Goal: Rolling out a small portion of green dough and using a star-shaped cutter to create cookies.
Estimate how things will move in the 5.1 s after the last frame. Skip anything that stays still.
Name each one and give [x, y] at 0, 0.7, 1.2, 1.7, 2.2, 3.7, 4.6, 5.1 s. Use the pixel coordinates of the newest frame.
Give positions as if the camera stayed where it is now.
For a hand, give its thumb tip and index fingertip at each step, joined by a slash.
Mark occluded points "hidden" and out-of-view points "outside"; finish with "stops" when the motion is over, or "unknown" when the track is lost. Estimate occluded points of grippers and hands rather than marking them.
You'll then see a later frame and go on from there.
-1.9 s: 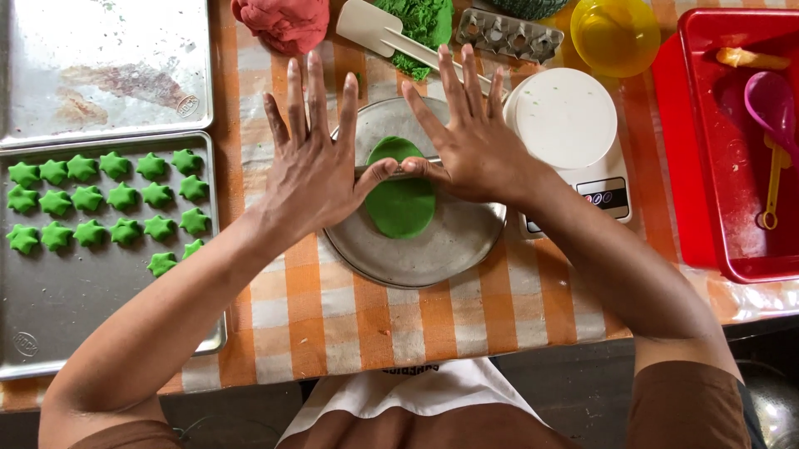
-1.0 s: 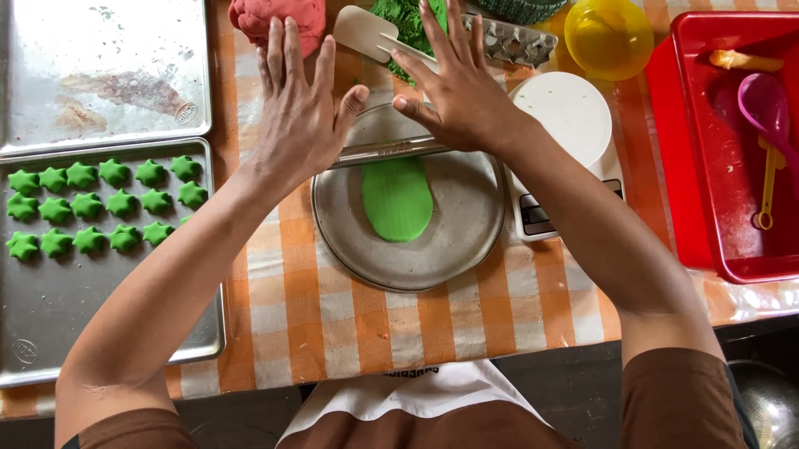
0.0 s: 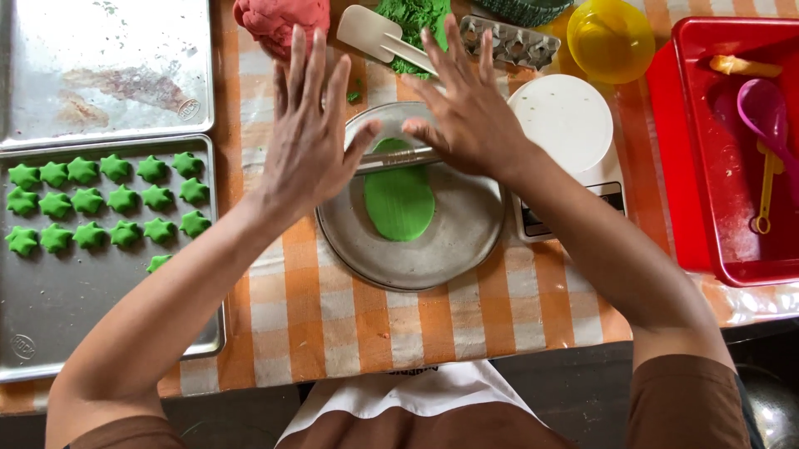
steel rolling pin: [398, 158] [401, 206] [406, 236] [403, 222] [399, 189] [400, 205] [398, 194] [395, 158]
flat oval of green dough: [399, 191] [400, 190] [399, 189] [398, 191] [399, 194] [399, 191] [393, 169] [395, 169]
round metal plate: [409, 196] [409, 196] [409, 196] [409, 196] [409, 196] [409, 196] [406, 172] [406, 174]
left hand: [380, 120]/[345, 48] [408, 255]/[364, 164] [411, 322]/[373, 230] [406, 286]/[370, 197] [400, 209]/[359, 123] [400, 258]/[362, 166] [398, 250]/[361, 167] [396, 170]/[357, 91]
right hand: [400, 127]/[401, 75] [413, 256]/[432, 155] [418, 319]/[440, 225] [421, 284]/[438, 192] [410, 210]/[424, 126] [416, 266]/[426, 162] [415, 258]/[423, 167] [402, 168]/[411, 98]

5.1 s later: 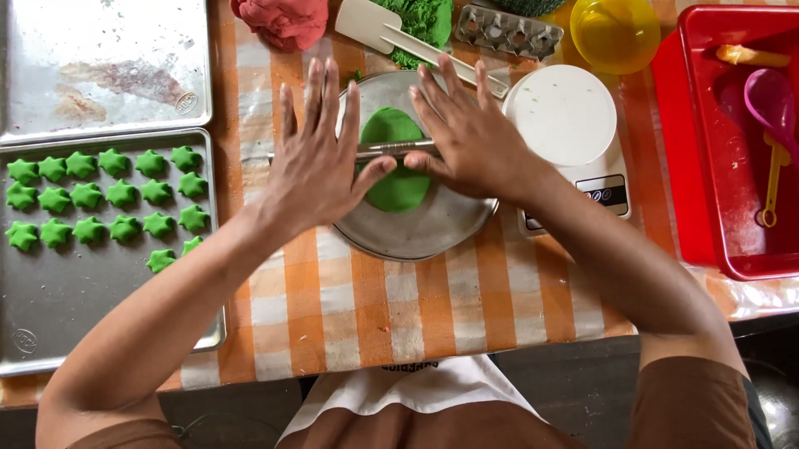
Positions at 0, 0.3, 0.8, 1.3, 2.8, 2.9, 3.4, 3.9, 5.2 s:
steel rolling pin: [395, 150] [393, 133] [394, 137] [396, 187] [408, 227] [407, 223] [403, 177] [404, 169] [406, 220]
flat oval of green dough: [395, 161] [394, 161] [394, 161] [393, 159] [404, 193] stops
left hand: [395, 161]/[356, 81] [395, 119]/[347, 28] [400, 131]/[339, 36] [399, 247]/[351, 154] [410, 305]/[376, 209] [410, 297]/[373, 200] [404, 192]/[362, 99] [406, 172]/[357, 73] [407, 297]/[370, 198]
right hand: [402, 160]/[411, 88] [399, 122]/[397, 53] [397, 138]/[408, 56] [412, 253]/[428, 149] [424, 311]/[431, 211] [427, 301]/[432, 201] [414, 193]/[414, 105] [407, 182]/[408, 91] [423, 300]/[431, 194]

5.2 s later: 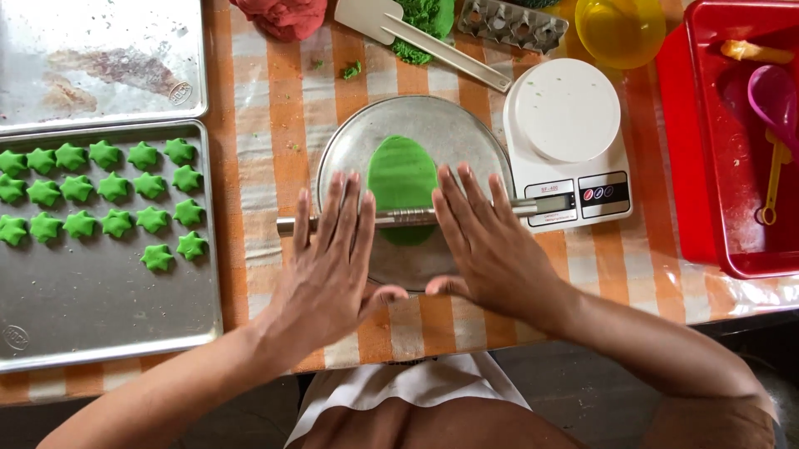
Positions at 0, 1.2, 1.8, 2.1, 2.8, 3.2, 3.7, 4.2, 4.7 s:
steel rolling pin: [407, 217] [407, 201] [406, 209] [406, 229] [407, 213] [409, 177] [412, 153] [409, 201] [409, 235]
left hand: [408, 296]/[370, 194] [408, 252]/[367, 154] [403, 272]/[371, 179] [403, 319]/[370, 219] [401, 274]/[366, 182] [408, 195]/[367, 95] [403, 143]/[352, 48] [404, 257]/[369, 158] [403, 333]/[364, 233]
right hand: [423, 298]/[433, 191] [424, 245]/[435, 146] [428, 276]/[441, 175] [428, 316]/[439, 215] [435, 274]/[441, 174] [432, 187]/[439, 92] [430, 134]/[438, 45] [432, 262]/[449, 159] [431, 341]/[447, 246]

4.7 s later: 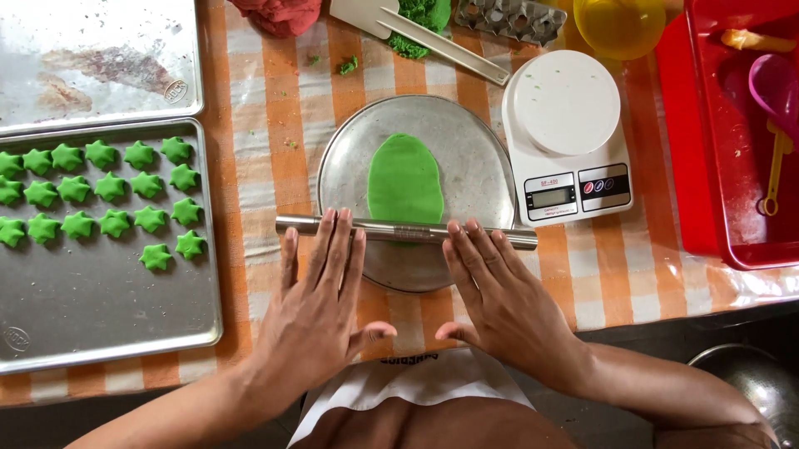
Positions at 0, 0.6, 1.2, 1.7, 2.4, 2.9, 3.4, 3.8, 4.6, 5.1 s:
steel rolling pin: [407, 232] [398, 172] [397, 121] [396, 97] [396, 124] [398, 170] [397, 161] [397, 175] [396, 142] [395, 107]
flat oval of green dough: [404, 188] [397, 150] stops
round metal plate: [416, 193] [408, 156] stops
left hand: [402, 330]/[361, 230] [393, 239]/[352, 152] [393, 120]/[353, 30] [386, 59]/outside [389, 131]/[343, 42] [388, 243]/[348, 151] [380, 221]/[349, 133] [380, 252]/[348, 156] [381, 175]/[341, 92] [377, 93]/[329, 9]
right hand: [430, 338]/[445, 242] [427, 247]/[438, 154] [412, 123]/[416, 40] [410, 64]/outside [410, 151]/[426, 57] [420, 262]/[434, 161] [425, 228]/[435, 138] [425, 263]/[437, 172] [416, 184]/[436, 94] [405, 103]/[420, 21]

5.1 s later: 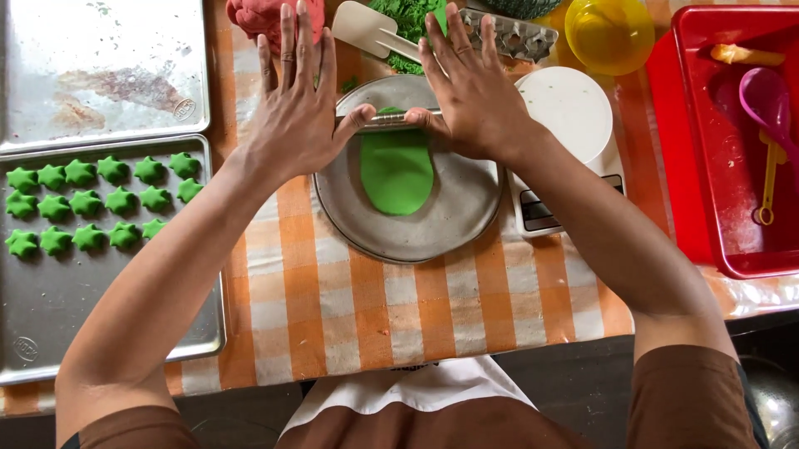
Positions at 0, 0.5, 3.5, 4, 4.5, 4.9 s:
steel rolling pin: [393, 121] [396, 168] hidden hidden hidden hidden
metal star cutter with black handle: hidden hidden outside [428, 123] [418, 144] [404, 163]
left hand: [376, 108]/[330, 30] [379, 227]/[342, 135] [398, 239]/[357, 143] [396, 243]/[356, 148] stops
right hand: [403, 117]/[417, 39] [415, 230]/[428, 143] outside [426, 143]/[440, 146] [415, 143]/[421, 161] [403, 158]/[409, 176]

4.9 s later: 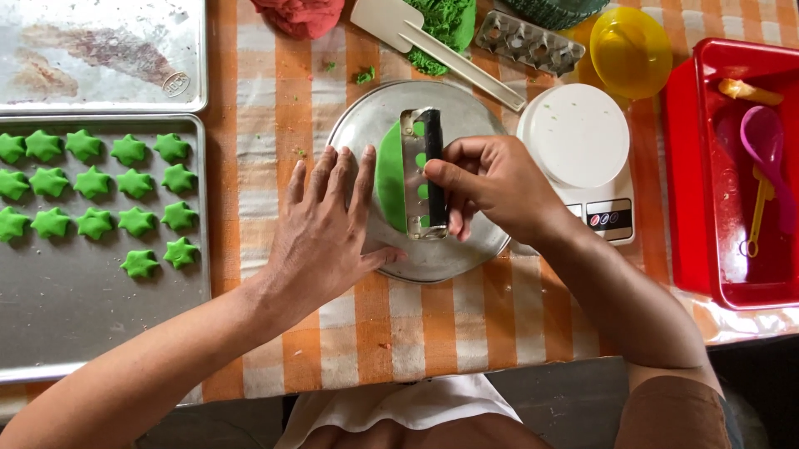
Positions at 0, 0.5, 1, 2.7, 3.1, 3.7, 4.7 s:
metal multi-shape cutter with black handle: [529, 44] [529, 44] [529, 44] [529, 44] [529, 44] [520, 58] [456, 168]

